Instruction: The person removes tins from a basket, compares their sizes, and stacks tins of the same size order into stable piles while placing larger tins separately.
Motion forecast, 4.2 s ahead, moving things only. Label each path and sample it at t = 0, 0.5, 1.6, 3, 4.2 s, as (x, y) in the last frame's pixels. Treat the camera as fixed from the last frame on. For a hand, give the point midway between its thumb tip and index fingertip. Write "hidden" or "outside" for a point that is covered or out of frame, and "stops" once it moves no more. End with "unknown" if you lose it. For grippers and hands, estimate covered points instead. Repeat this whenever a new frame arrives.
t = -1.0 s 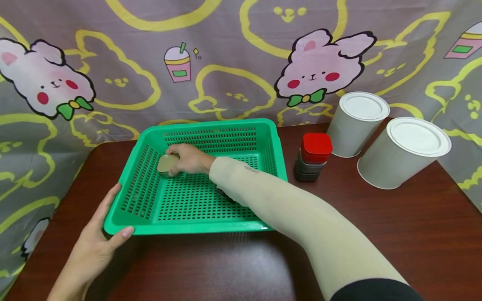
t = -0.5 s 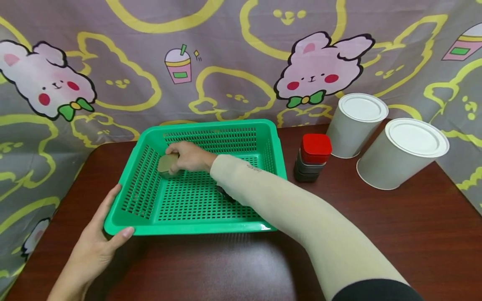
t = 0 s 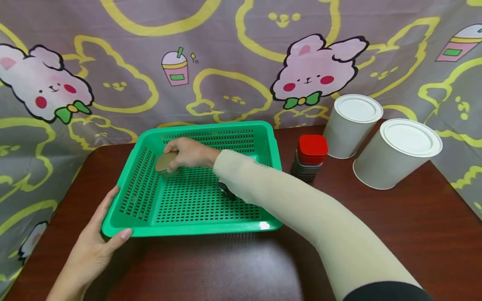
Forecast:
small gold square tin: (166, 165) (166, 164) (264, 124) (319, 135) (317, 137)
right hand: (164, 163) (165, 161) (263, 120) (320, 132) (330, 127)

